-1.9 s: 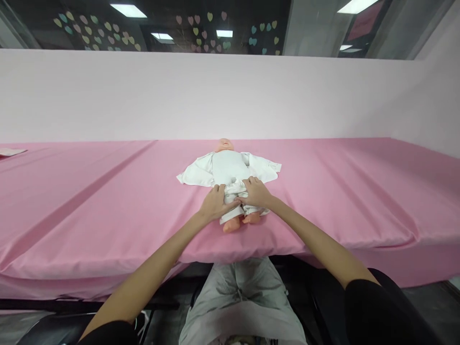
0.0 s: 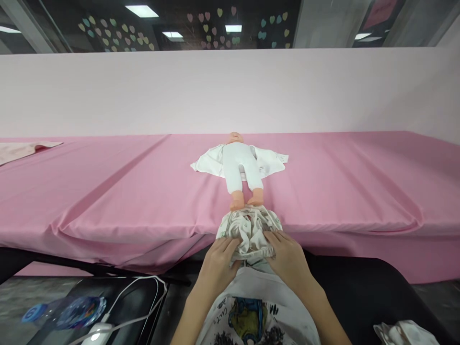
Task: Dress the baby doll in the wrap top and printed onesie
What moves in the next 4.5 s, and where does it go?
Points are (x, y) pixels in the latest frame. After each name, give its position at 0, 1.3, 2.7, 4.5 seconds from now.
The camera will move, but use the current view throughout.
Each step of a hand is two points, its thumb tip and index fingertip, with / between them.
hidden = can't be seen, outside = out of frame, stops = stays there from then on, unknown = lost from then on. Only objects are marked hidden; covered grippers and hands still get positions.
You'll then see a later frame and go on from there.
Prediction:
white green-print baby pants: (249, 233) (253, 294) (352, 281) (267, 273)
left hand: (234, 256)/(242, 245) (208, 288)/(201, 296) (291, 312)/(285, 276) (266, 263)/(279, 268)
right hand: (272, 248)/(262, 240) (292, 295)/(315, 297) (421, 248)/(397, 258) (282, 289)/(267, 273)

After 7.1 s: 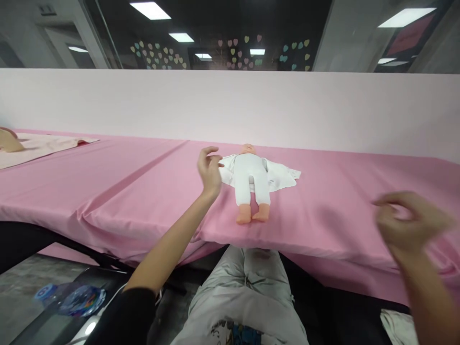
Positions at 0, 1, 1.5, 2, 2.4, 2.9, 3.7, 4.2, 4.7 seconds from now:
white green-print wrap top: (277, 175) (227, 169) (223, 171) (221, 176) (220, 176) (223, 175) (224, 175) (220, 174) (220, 174)
left hand: (218, 158)/(218, 150) (225, 165)/(220, 162) (218, 173)/(214, 171) (219, 178)/(221, 171) (222, 177)/(218, 167) (222, 177)/(220, 168) (214, 172)/(216, 165) (250, 171)/(249, 174) (245, 174)/(242, 173)
right hand: (359, 201)/(349, 200) (230, 176)/(231, 173) (232, 175)/(231, 171) (230, 172)/(226, 166) (232, 169)/(229, 165) unknown

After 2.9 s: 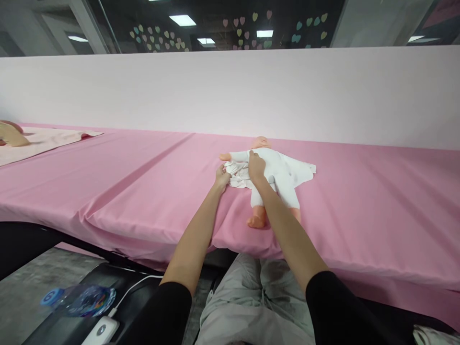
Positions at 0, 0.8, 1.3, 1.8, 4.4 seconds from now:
baby doll with white body: (268, 171) (267, 170) (271, 168) (267, 168) (193, 152)
left hand: (234, 175)/(231, 164) (225, 169)/(228, 161) (267, 168)/(263, 171) (260, 171)/(257, 169) (207, 171)/(210, 160)

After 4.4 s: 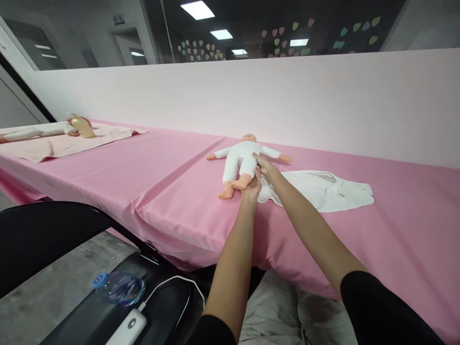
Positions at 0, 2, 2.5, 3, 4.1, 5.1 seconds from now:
white green-print wrap top: (316, 190) outside outside outside outside outside

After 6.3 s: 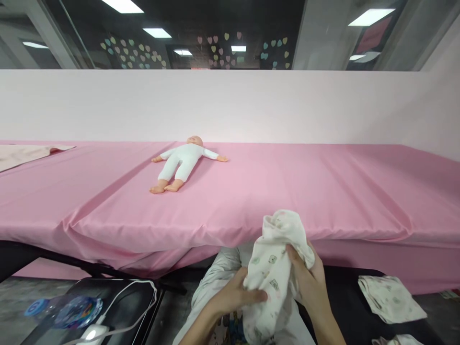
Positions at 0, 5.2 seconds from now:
white green-print wrap top: (277, 268) (379, 284)
left hand: (268, 299)/(267, 277) (259, 272)/(264, 268)

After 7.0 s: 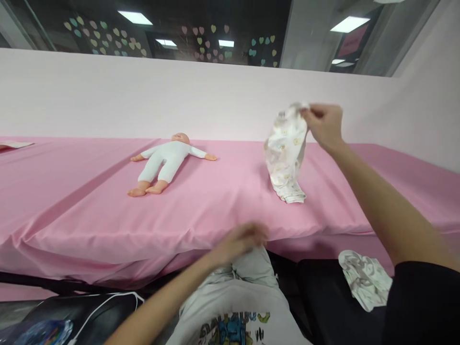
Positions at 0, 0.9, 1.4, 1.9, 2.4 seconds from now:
white orange-print baby top: (275, 176) (239, 157) (238, 168) (236, 154) (242, 164)
left hand: (261, 239)/(266, 236) (248, 110)/(248, 114) (225, 128)/(217, 127) unknown

